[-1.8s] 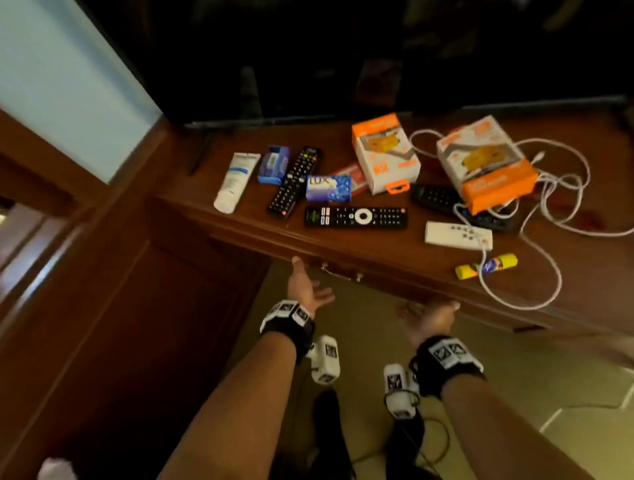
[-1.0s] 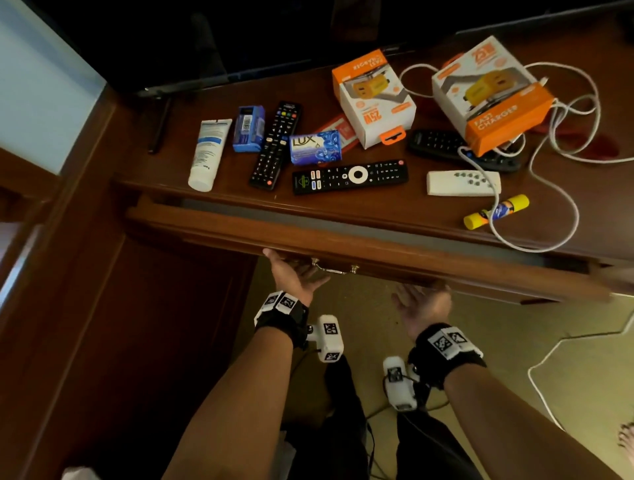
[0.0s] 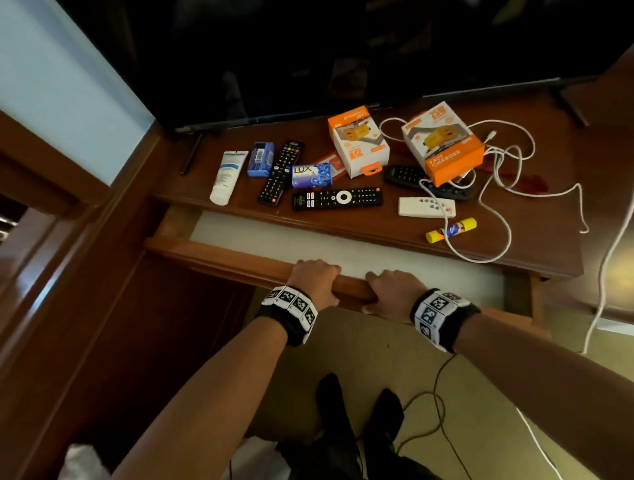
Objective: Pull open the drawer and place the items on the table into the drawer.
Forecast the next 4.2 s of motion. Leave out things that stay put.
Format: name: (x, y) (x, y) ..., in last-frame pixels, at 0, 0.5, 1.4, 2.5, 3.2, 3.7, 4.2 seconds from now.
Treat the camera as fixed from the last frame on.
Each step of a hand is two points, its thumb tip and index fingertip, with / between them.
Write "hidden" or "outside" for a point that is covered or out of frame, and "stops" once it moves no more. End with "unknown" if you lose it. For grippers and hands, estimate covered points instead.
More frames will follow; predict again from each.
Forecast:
wooden drawer: (347, 265) (346, 294) (341, 298) stops
black remote with white ring: (337, 198) (337, 198) (337, 197) (205, 259) (196, 269) (181, 274) hidden
rounded black remote: (428, 182) (428, 182) (430, 179) (195, 247) (187, 256) (146, 243) (51, 196)
left hand: (339, 299)/(332, 282) (320, 365)/(316, 342) (351, 208)/(356, 193) (218, 243)/(204, 239) (204, 252)/(209, 234) (200, 243)/(205, 240) (204, 202)/(207, 199)
right hand: (362, 308)/(372, 286) (349, 377)/(365, 353) (393, 181)/(397, 172) (215, 263)/(221, 243) (227, 265)/(248, 254) (204, 265)/(221, 257) (239, 228)/(230, 227)

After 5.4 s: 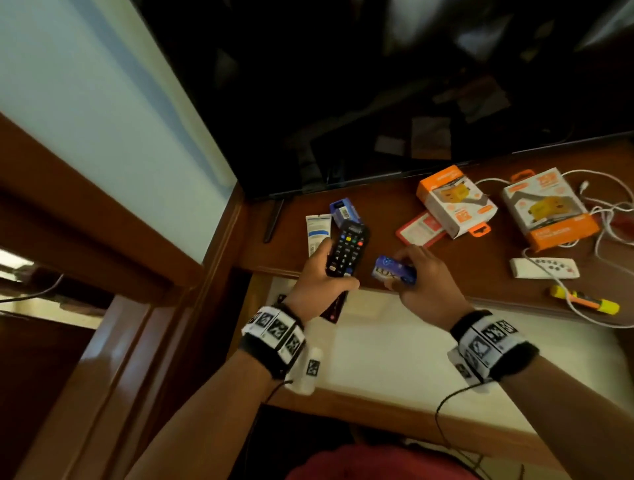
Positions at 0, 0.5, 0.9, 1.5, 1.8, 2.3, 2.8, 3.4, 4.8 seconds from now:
black remote with colored buttons: (344, 267) (311, 346) (308, 344) (307, 338) stops
blue Lux soap bar: (393, 270) (359, 359) (343, 363) (323, 367) stops
blue wrapped soap bar: (345, 213) (345, 213) (345, 213) (345, 213) (345, 213) (339, 212) (358, 229) (337, 322) hidden
white cream tube: (318, 234) (318, 234) (318, 234) (318, 234) (318, 234) (322, 240) (320, 239) (313, 260) (352, 354)
left hand: (358, 283)/(350, 250) (325, 348)/(311, 325) (314, 350)/(317, 310) (301, 333)/(309, 305) (295, 321)/(299, 317) (328, 232)/(317, 214) (333, 244)/(317, 225) (316, 250)/(313, 248) (353, 334)/(361, 327)
right hand: (390, 284)/(396, 263) (352, 369)/(356, 352) (344, 367)/(341, 343) (318, 370)/(324, 342) (337, 321)/(333, 327) (336, 220)/(345, 205) (357, 230)/(353, 223) (342, 315)/(344, 303) (398, 290)/(409, 262)

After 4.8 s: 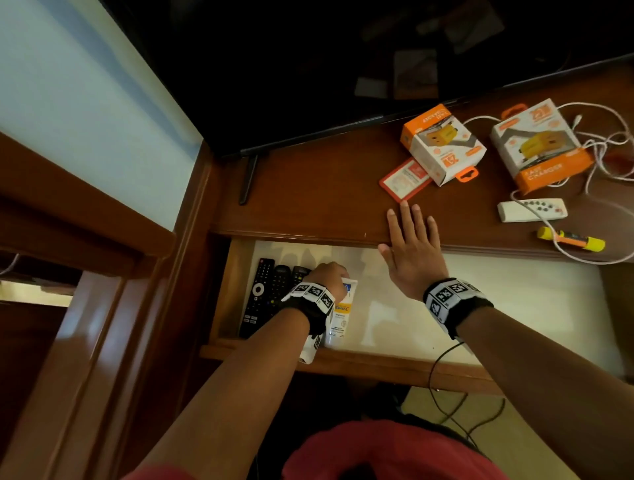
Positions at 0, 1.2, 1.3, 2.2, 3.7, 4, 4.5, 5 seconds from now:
orange and white charger box: (443, 144) (447, 142) (448, 143) (386, 265) (377, 319) stops
orange and white charger box: (540, 145) (536, 139) (535, 139) (452, 220) (420, 321) stops
small white remote: (532, 210) (532, 210) (532, 210) (532, 210) (532, 210) (532, 210) (540, 200) (604, 147)
red badge holder with lanyard: (406, 180) (406, 180) (406, 180) (406, 180) (406, 180) (427, 170) (411, 174) (403, 203)
left hand: (340, 291)/(348, 284) (436, 179)/(480, 127) (436, 179)/(480, 130) (408, 252)/(381, 191) (392, 264)/(392, 262) (431, 180)/(429, 172) (433, 183)/(409, 156) (426, 188)/(410, 179)
right hand: (383, 243)/(394, 213) (500, 159)/(568, 103) (507, 158)/(569, 104) (434, 236)/(466, 173) (431, 286)/(431, 278) (543, 208)/(529, 209) (546, 213)/(541, 191) (589, 170)/(617, 155)

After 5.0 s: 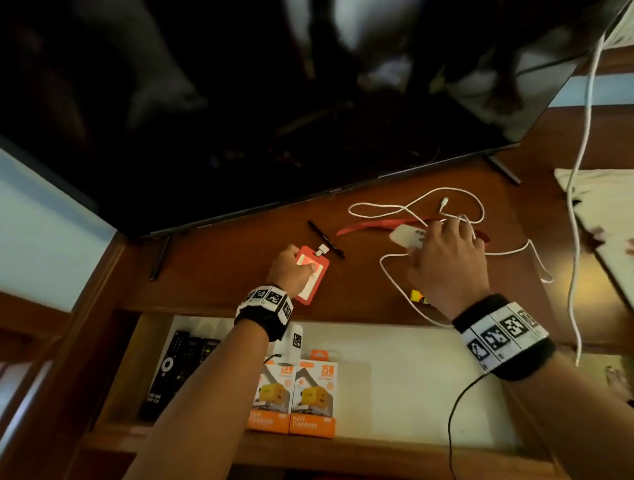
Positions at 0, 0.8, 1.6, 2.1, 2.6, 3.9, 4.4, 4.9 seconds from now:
small white remote: (414, 239) (353, 406) (349, 404) stops
red badge holder with lanyard: (309, 274) (302, 297) (295, 254) (234, 172) (266, 182) (306, 265) (311, 316) (335, 252)
left hand: (313, 264)/(302, 256) (304, 285)/(300, 279) (294, 249)/(306, 235) (220, 159)/(226, 154) (262, 164)/(275, 153) (313, 229)/(311, 235) (324, 275)/(329, 288) (316, 238)/(319, 229)
right hand: (413, 255)/(434, 242) (360, 393)/(347, 390) (322, 252)/(318, 245) (351, 189)/(343, 199) (334, 287)/(319, 242) (307, 309)/(317, 311) (344, 257)/(339, 262) (348, 262)/(333, 253)

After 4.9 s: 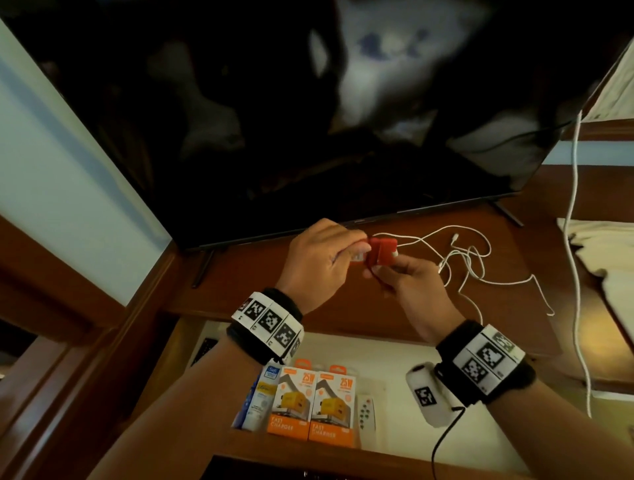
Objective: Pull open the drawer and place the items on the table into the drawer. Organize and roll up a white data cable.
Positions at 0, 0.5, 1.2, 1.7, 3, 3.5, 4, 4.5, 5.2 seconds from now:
red badge holder with lanyard: (374, 252) (369, 314) (394, 426) (392, 429) (396, 426) stops
black pen: (395, 273) (395, 273) (395, 273) (395, 273) (367, 290) (424, 403) (418, 421) (414, 417) (414, 417)
yellow glue stick: (452, 324) (452, 324) (452, 324) (452, 324) (428, 315) (451, 408) (439, 431) (422, 424) (422, 424)
white data cable: (466, 265) (466, 265) (466, 265) (466, 265) (466, 265) (466, 265) (466, 265) (466, 265) (447, 263)
left hand: (357, 244)/(360, 238) (356, 335)/(363, 329) (364, 418)/(350, 382) (361, 416)/(350, 382) (359, 299)/(360, 284) (427, 398)/(420, 397) (424, 413)/(404, 398) (408, 324)/(410, 332) (397, 244)/(395, 256)
right hand: (380, 268)/(368, 260) (378, 309)/(375, 295) (401, 409)/(381, 404) (396, 410)/(387, 394) (422, 325)/(420, 307) (448, 408)/(446, 388) (437, 421)/(445, 422) (466, 332)/(459, 335) (458, 253)/(451, 254)

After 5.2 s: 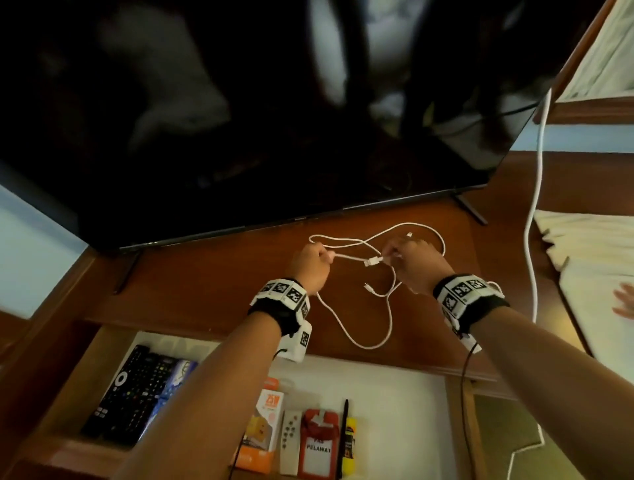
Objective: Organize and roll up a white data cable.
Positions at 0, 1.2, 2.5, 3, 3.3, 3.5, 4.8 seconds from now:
white data cable: (381, 272) (279, 298) (241, 324) (245, 339) (250, 314) (260, 320) (273, 329)
left hand: (328, 250)/(327, 263) (254, 321)/(261, 316) (203, 265)/(218, 257) (243, 296)/(253, 309) (190, 254)/(206, 267) (209, 283)/(227, 292) (258, 314)/(264, 319)
right hand: (395, 261)/(386, 263) (285, 249)/(267, 258) (249, 298)/(258, 279) (256, 289)/(253, 290) (305, 326)/(282, 305) (280, 326)/(301, 247) (285, 269)/(268, 273)

